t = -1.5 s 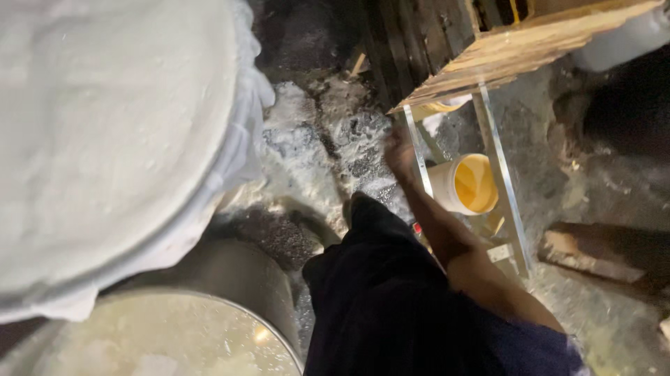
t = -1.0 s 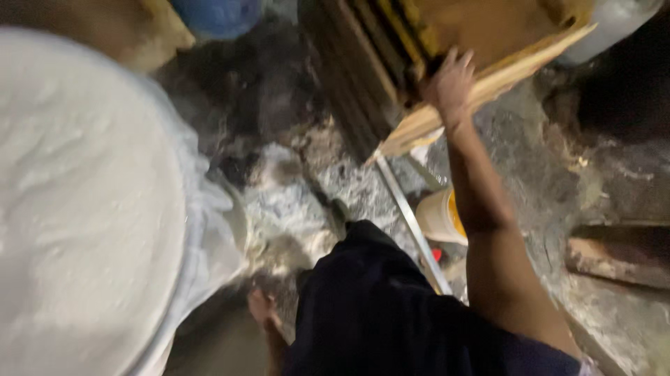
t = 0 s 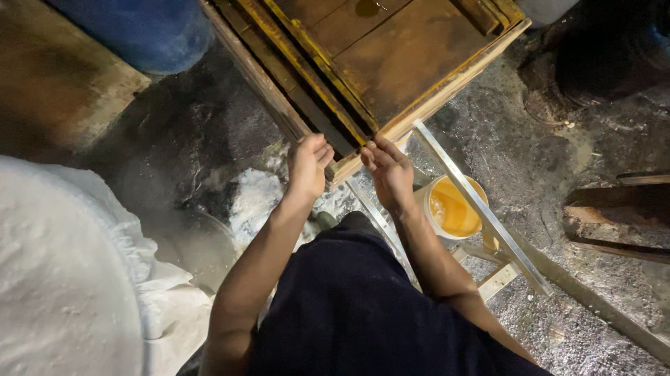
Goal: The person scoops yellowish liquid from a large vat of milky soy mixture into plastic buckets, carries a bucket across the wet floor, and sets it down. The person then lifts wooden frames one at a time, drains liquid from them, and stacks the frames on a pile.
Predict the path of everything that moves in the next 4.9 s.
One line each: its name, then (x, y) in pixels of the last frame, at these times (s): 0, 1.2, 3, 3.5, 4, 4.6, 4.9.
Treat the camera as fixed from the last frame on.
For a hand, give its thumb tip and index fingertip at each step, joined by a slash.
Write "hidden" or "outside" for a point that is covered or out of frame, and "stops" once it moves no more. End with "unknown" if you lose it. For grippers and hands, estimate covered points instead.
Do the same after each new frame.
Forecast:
brown wooden board with yellow battens: (387, 47) (406, 80) outside outside outside stops
left hand: (318, 137)/(319, 135) (270, 34)/(261, 41) outside outside outside outside outside
right hand: (378, 150)/(374, 137) (470, 182)/(464, 174) unknown

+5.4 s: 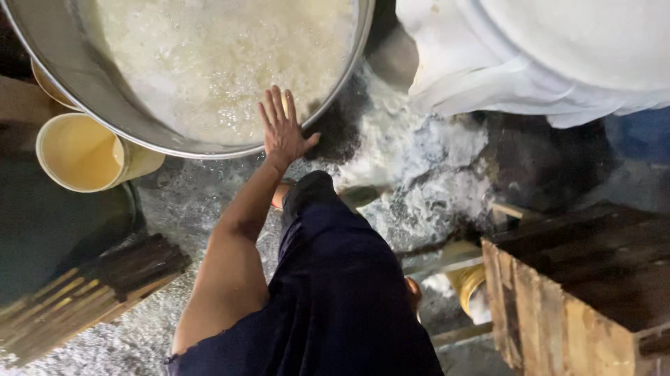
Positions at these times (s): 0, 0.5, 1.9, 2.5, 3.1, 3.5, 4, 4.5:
dark striped wooden frame tray: hidden hidden (598, 351) (634, 326) (563, 287) (580, 285) (571, 288) (447, 322)
left hand: (321, 134)/(285, 89) (327, 123)/(289, 74) outside outside (595, 157)/(600, 153) (655, 208)/(654, 202) (622, 245)/(615, 232) (534, 291)/(527, 268)
right hand: (408, 271)/(416, 272) outside (518, 316)/(513, 322) (534, 299)/(530, 320) (439, 347)/(443, 353) outside/(498, 364) (474, 356)/(475, 343) (329, 364)/(337, 349)

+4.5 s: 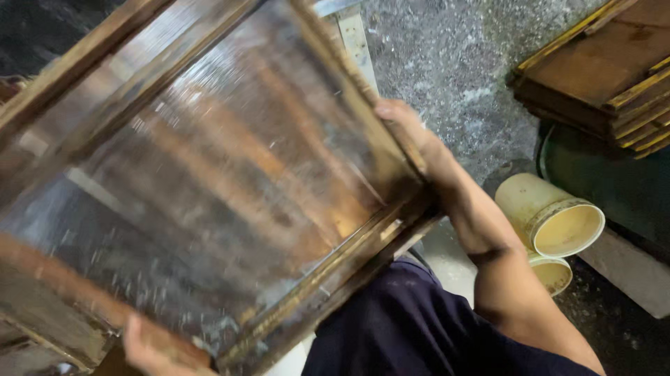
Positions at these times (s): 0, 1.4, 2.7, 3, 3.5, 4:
dark striped wooden frame tray: (209, 183) (323, 92) (334, 44) stops
pale wooden frame tray: hidden hidden outside (11, 173) (21, 143) (59, 220)
left hand: (146, 304)/(156, 294) (293, 181)/(277, 170) (104, 308)/(71, 344) (126, 266)/(113, 280) (140, 268)/(130, 278) (143, 347)/(146, 334)
right hand: (378, 111)/(360, 112) (381, 153)/(386, 133) (246, 122)/(232, 89) outside outside (134, 157)/(128, 148)

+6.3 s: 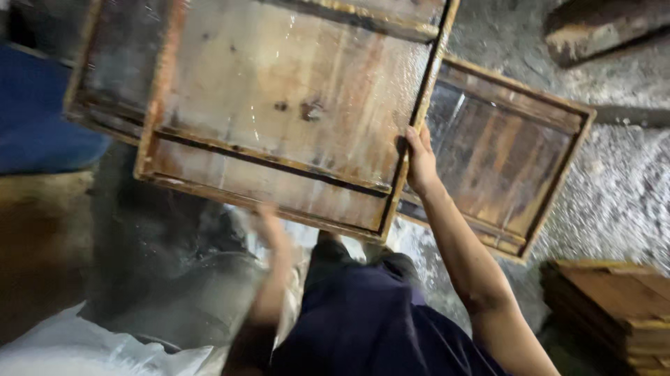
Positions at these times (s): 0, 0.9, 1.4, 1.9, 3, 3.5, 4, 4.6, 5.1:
pale wooden frame tray: (293, 99) (268, 99) (377, 136) (466, 160) (476, 167) (457, 220) (452, 235) (465, 200) (474, 172)
left hand: (264, 203)/(249, 196) (150, 60)/(156, 70) (271, 140)/(270, 146) (420, 107)/(417, 111) (402, 196)/(394, 195) (409, 202)/(413, 193) (404, 211)/(407, 195) (415, 210)/(412, 192) (401, 207)/(400, 205)
right hand: (409, 126)/(411, 112) (401, 148)/(392, 156) (511, 169)/(492, 171) (574, 196)/(552, 195) (533, 245)/(527, 244) (540, 257)/(535, 253) (535, 265)/(538, 260) (507, 237)/(522, 231) (514, 245)/(513, 238)

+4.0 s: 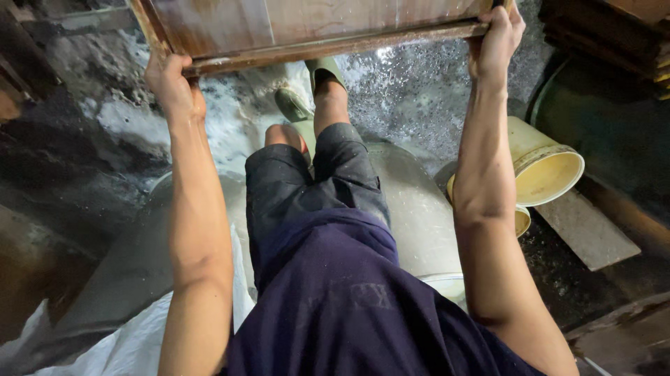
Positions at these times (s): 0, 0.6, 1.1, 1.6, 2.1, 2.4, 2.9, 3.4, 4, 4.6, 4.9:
pale wooden frame tray: (330, 19) outside outside outside outside outside stops
left hand: (184, 31)/outside (236, 10)/outside (217, 16)/(211, 12) (220, 30)/(199, 18) outside outside outside (22, 213)/(25, 197) outside (18, 220)/(11, 200) (44, 160)/(35, 143)

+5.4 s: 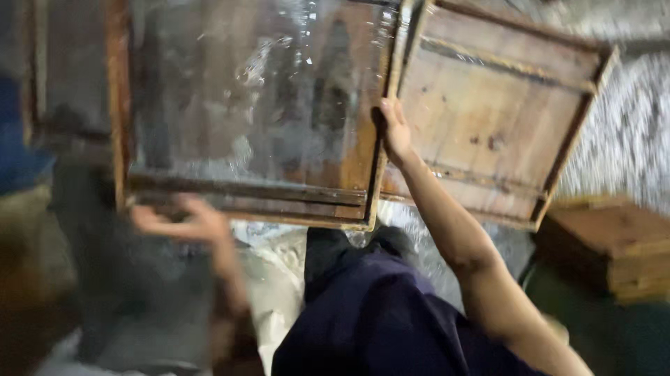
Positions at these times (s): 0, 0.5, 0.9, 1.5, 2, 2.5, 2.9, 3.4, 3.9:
dark wooden frame tray with orange patch: (256, 99) (247, 86) (256, 104) (413, 110) (472, 113) (484, 129) (485, 159) (473, 203) (476, 195)
left hand: (179, 182)/(129, 192) (113, 63)/(130, 70) (114, 115)/(124, 108) (329, 81)/(333, 82) (402, 77)/(403, 80) (404, 147)/(392, 156) (392, 183)/(393, 181) (395, 193)/(398, 184) (401, 195)/(391, 174)
right hand: (382, 88)/(377, 77) (383, 121)/(374, 125) (397, 118)/(383, 126) (528, 135)/(509, 150) (568, 154)/(572, 145) (572, 171)/(564, 173) (554, 220)/(551, 214) (553, 228)/(553, 218) (550, 230)/(571, 220)

